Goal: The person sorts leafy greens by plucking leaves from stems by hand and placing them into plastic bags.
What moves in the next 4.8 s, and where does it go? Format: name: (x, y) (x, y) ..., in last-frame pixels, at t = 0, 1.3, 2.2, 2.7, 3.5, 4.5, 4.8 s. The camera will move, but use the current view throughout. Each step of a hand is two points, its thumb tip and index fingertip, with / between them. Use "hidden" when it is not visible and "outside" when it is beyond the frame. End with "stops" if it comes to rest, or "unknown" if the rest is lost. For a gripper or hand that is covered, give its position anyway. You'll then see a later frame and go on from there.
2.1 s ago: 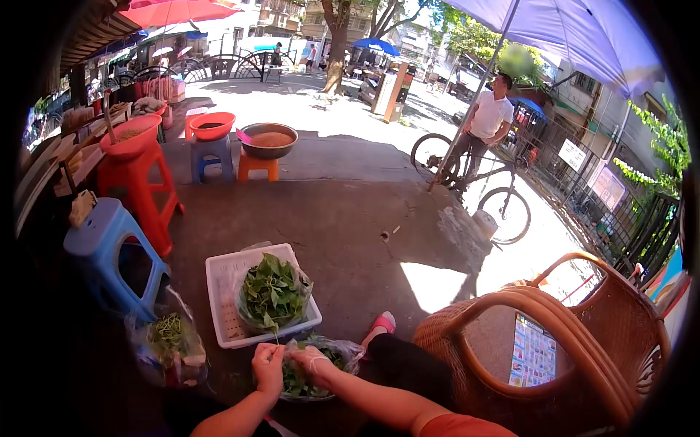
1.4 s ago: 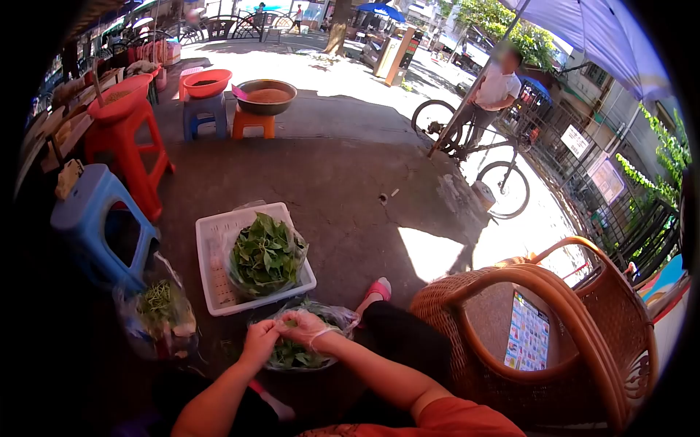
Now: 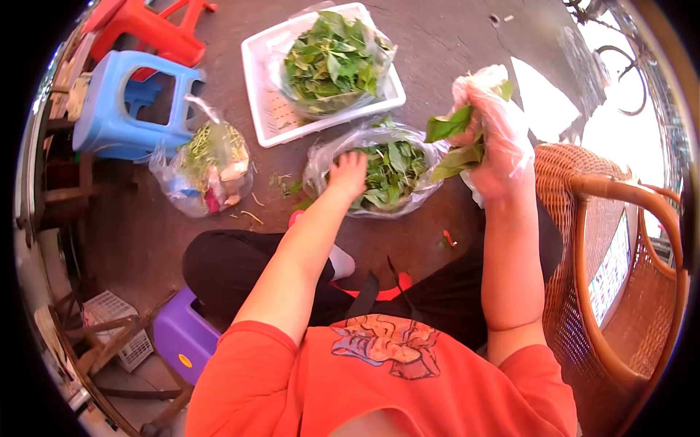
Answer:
bunch of plucked green leaves: (459, 140) (443, 125) (385, 151) (390, 146) (365, 202) (419, 128) (422, 131)
leafy green stem: hidden (380, 179) (352, 175) (350, 166) (335, 157) hidden hidden
left hand: (357, 178)/(361, 159) (352, 189)/(350, 189) (321, 186)/(326, 183) (322, 178)/(327, 175) (323, 169)/(323, 167) (247, 128)/(242, 124) (360, 205)/(355, 202)
right hand: (470, 99)/(465, 91) (421, 121)/(419, 113) (367, 136)/(360, 138) (379, 119)/(382, 129) (334, 167)/(340, 174) (435, 92)/(423, 95) (438, 91)/(424, 93)

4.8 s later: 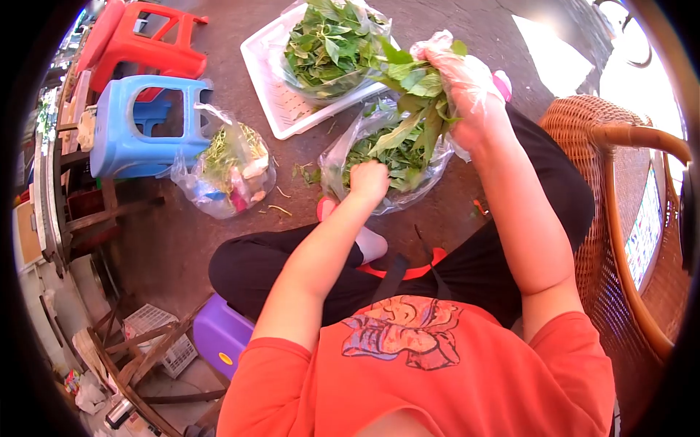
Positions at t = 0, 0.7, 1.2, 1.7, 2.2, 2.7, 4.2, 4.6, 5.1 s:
bunch of plucked green leaves: (424, 92) (404, 139) (393, 180) (389, 178) (380, 154) (369, 143) (414, 90) (414, 86) (373, 164)
leafy green stem: (363, 162) (347, 148) (334, 144) (348, 136) (341, 133) (351, 136) hidden hidden hidden
leafy green stem: hidden hidden hidden hidden hidden hidden hidden (368, 149) (338, 136)
left hand: (384, 183)/(378, 181) (326, 136)/(337, 134) (313, 131)/(319, 127) (345, 144)/(350, 138) (355, 151)/(357, 151) (352, 141)/(354, 148) (357, 141)/(360, 134) (363, 144)/(363, 142) (329, 126)/(320, 118)
right hand: (430, 49)/(419, 53) (373, 117)/(386, 120) (352, 175)/(370, 174) (351, 166)/(362, 163) (372, 146)/(358, 142) (370, 125)/(373, 119) (421, 47)/(414, 52) (422, 48)/(418, 49) (347, 148)/(352, 138)

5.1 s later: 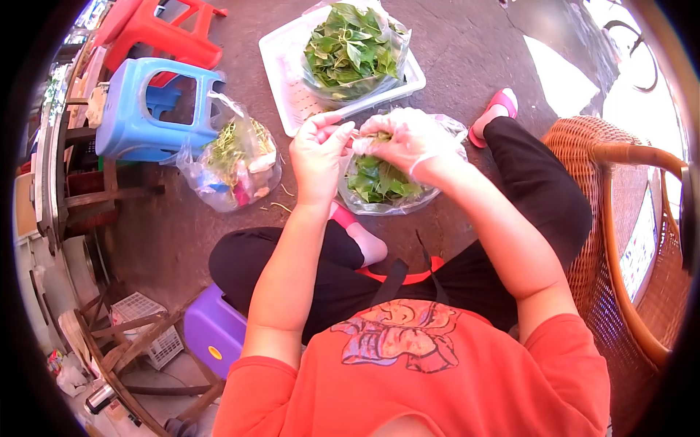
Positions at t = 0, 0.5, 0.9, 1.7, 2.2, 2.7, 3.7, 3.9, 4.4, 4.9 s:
bunch of plucked green leaves: (388, 164) (381, 151) (375, 147) (479, 73) (519, 73) (498, 71) (383, 38) (344, 18) (350, 44) (330, 45)
leafy green stem: (357, 134) (353, 130) (355, 133) (218, 102) hidden hidden hidden hidden hidden hidden
left hand: (349, 124)/(340, 116) (334, 118)/(325, 116) (342, 120)/(332, 118) (176, 123)/(177, 125) (424, 155)/(432, 145) (379, 172)/(376, 174) (309, 105)/(303, 98) (304, 58)/(274, 57) (292, 52)/(296, 53) (303, 50)/(285, 28)
right hand: (365, 146)/(369, 138) (372, 139)/(377, 128) (366, 142)/(368, 132) (511, 46)/(496, 38) (565, 51)/(548, 37) (541, 45)/(523, 34) (396, 4)/(397, 14) outside (328, 81)/(332, 79) outside/(315, 4)

